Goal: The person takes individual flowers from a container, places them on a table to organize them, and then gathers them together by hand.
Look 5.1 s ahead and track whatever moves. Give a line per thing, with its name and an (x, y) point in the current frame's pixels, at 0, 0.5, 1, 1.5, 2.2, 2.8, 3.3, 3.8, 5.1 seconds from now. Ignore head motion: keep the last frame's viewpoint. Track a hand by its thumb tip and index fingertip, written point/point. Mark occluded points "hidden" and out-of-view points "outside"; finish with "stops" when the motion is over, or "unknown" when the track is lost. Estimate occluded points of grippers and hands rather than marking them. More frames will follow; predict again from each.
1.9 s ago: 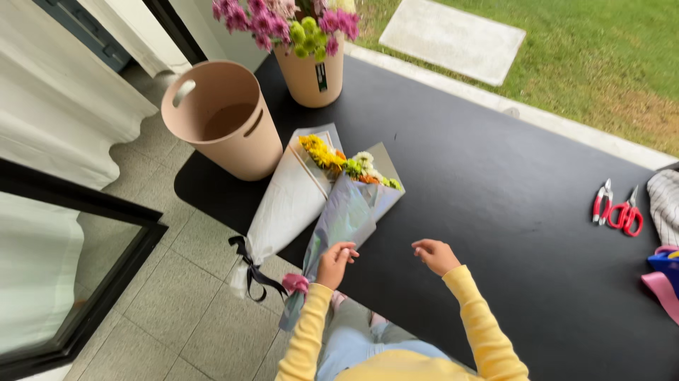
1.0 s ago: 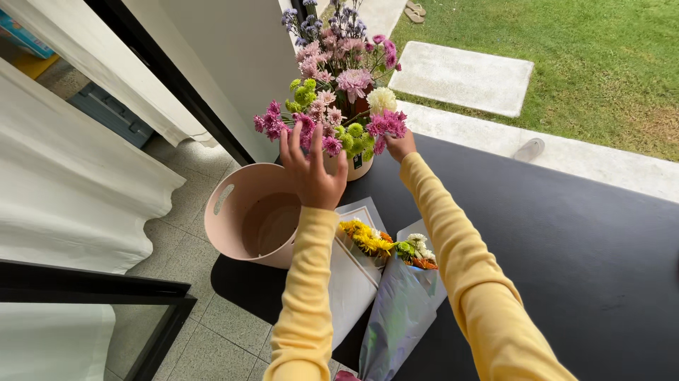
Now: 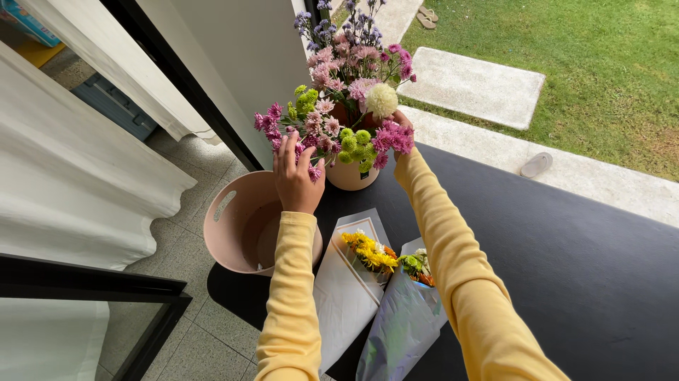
white pompom flower stem: (381, 101) (387, 92) (401, 91) (529, 70) (428, 277) outside outside outside outside
left hand: (321, 159)/(314, 149) (320, 159)/(313, 150) (320, 160)/(314, 151) (329, 164)/(311, 143) (309, 353)/(311, 337) outside outside outside outside
right hand: (374, 118)/(382, 104) (391, 109)/(391, 98) (394, 102)/(399, 88) (499, 81)/(509, 69) (408, 236)/(398, 225) outside outside outside outside

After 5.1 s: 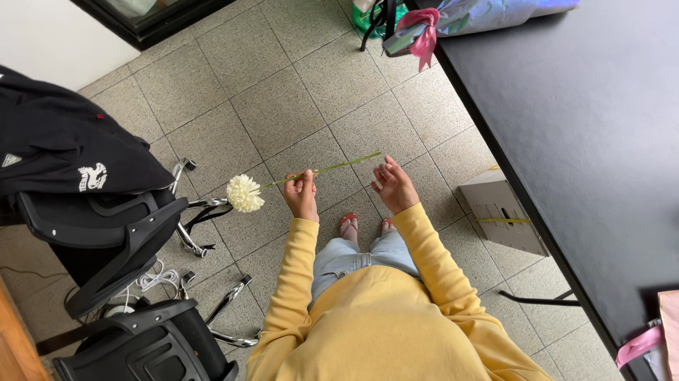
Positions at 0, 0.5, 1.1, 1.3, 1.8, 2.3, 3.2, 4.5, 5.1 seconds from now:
white pompom flower stem: (244, 194) (289, 179) (344, 212) (366, 216) (420, 202) (549, 138) (636, 225) (657, 226) (657, 226)
left hand: (308, 169)/(306, 173) (351, 172)/(348, 176) (398, 215)/(395, 216) (423, 235)/(417, 234) (459, 243)/(454, 236) (520, 203)/(517, 197) (576, 245)/(576, 243) (545, 57)/(555, 57) outside
right hand: (387, 168)/(386, 156) (431, 198)/(432, 179) (459, 236)/(454, 228) (479, 255)/(478, 247) (493, 289)/(493, 282) (476, 250)/(480, 243) (507, 258)/(510, 257) (601, 227)/(595, 230) outside

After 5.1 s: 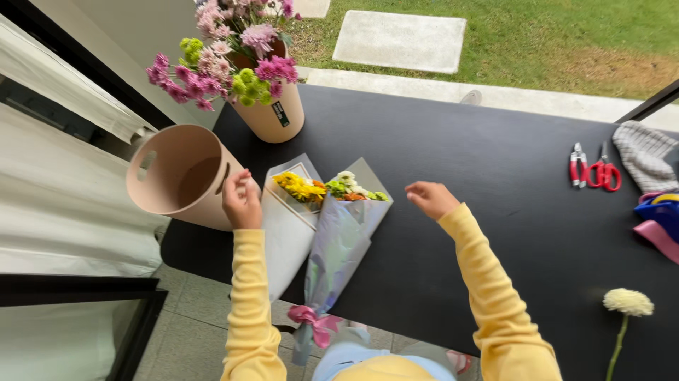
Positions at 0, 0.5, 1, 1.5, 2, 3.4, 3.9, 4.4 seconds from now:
magenta chrysanthemum spray: (277, 71) (277, 71) (279, 76) (283, 38) outside outside outside (495, 375)
left hand: (249, 181)/(246, 173) (221, 98)/(151, 89) (258, 104)/(246, 85) (237, 106)/(226, 88) (241, 113)/(229, 92) (412, 180)/(422, 164) outside outside
right hand: (408, 194)/(405, 189) (330, 99)/(324, 87) (271, 88)/(273, 77) (273, 62)/(278, 65) (329, 29)/(327, 24) outside/(677, 303) outside outside

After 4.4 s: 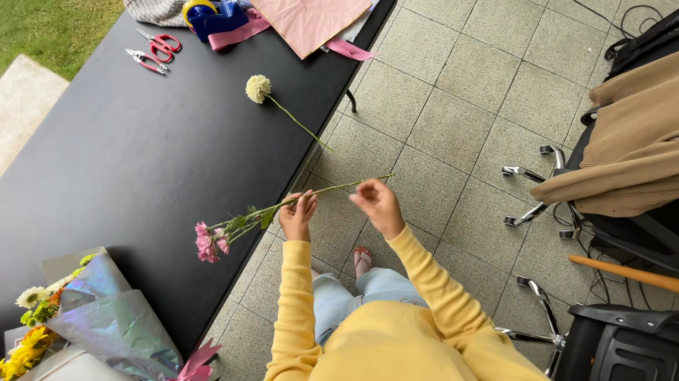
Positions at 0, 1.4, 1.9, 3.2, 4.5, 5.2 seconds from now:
magenta chrysanthemum spray: (212, 241) (229, 262) (221, 251) (214, 233) (219, 112) (226, 99)
left hand: (303, 195)/(300, 194) (313, 210)/(311, 209) (316, 214)/(309, 213) (315, 207)/(307, 207) (292, 152)/(286, 148) (296, 144)/(296, 147)
right hand: (347, 197)/(355, 188) (402, 196)/(404, 187) (399, 197)/(397, 189) (395, 195)/(395, 198) (325, 182)/(327, 178) (326, 172)/(331, 168)

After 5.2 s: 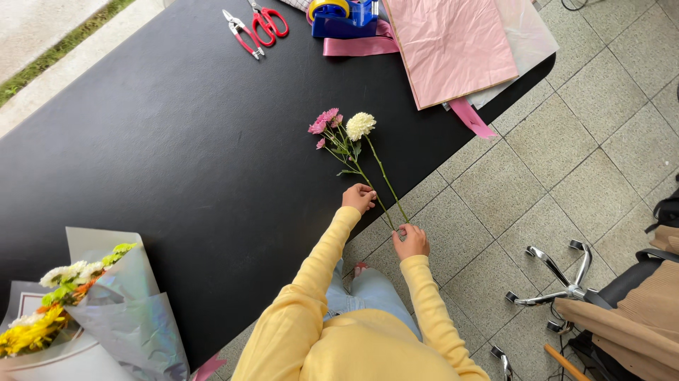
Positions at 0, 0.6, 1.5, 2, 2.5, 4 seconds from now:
magenta chrysanthemum spray: (326, 125) (310, 136) stops
green button chrysanthemum spray: hidden hidden outside outside outside (481, 312)
left hand: (375, 192)/(371, 192) (324, 306)/(319, 303) (170, 373)/(179, 360) outside outside outside
right hand: (393, 233)/(400, 231) (386, 297)/(395, 294) (250, 294)/(255, 293) outside outside (455, 264)/(456, 254)

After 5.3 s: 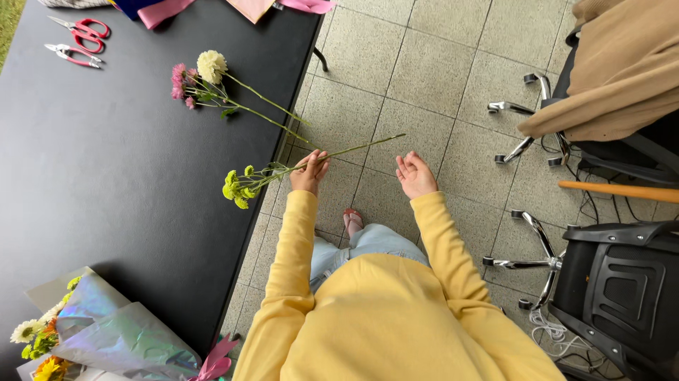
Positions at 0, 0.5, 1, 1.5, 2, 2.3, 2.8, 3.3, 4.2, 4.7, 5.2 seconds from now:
green button chrysanthemum spray: (239, 187) (240, 188) (235, 194) (229, 190) (231, 192) (232, 193) (224, 201) (176, 169) (174, 105) (172, 103) (162, 101)
left hand: (315, 154)/(318, 150) (315, 157)/(319, 154) (309, 157)/(313, 158) (307, 158)/(312, 161) (312, 160)/(312, 157) (312, 160)/(312, 155) (301, 163)/(300, 159) (261, 162)/(262, 163) (245, 130)/(243, 134) (257, 164)/(250, 163) (225, 273)/(225, 266)
right hand: (407, 155)/(412, 155) (407, 148)/(408, 152) (406, 150)/(406, 146) (404, 150)/(403, 146) (405, 146)/(402, 148) (401, 147)/(399, 148) (387, 152)/(396, 138) (328, 175)/(326, 172) (301, 162)/(301, 158) (302, 152)/(303, 147) (272, 166)/(267, 150)

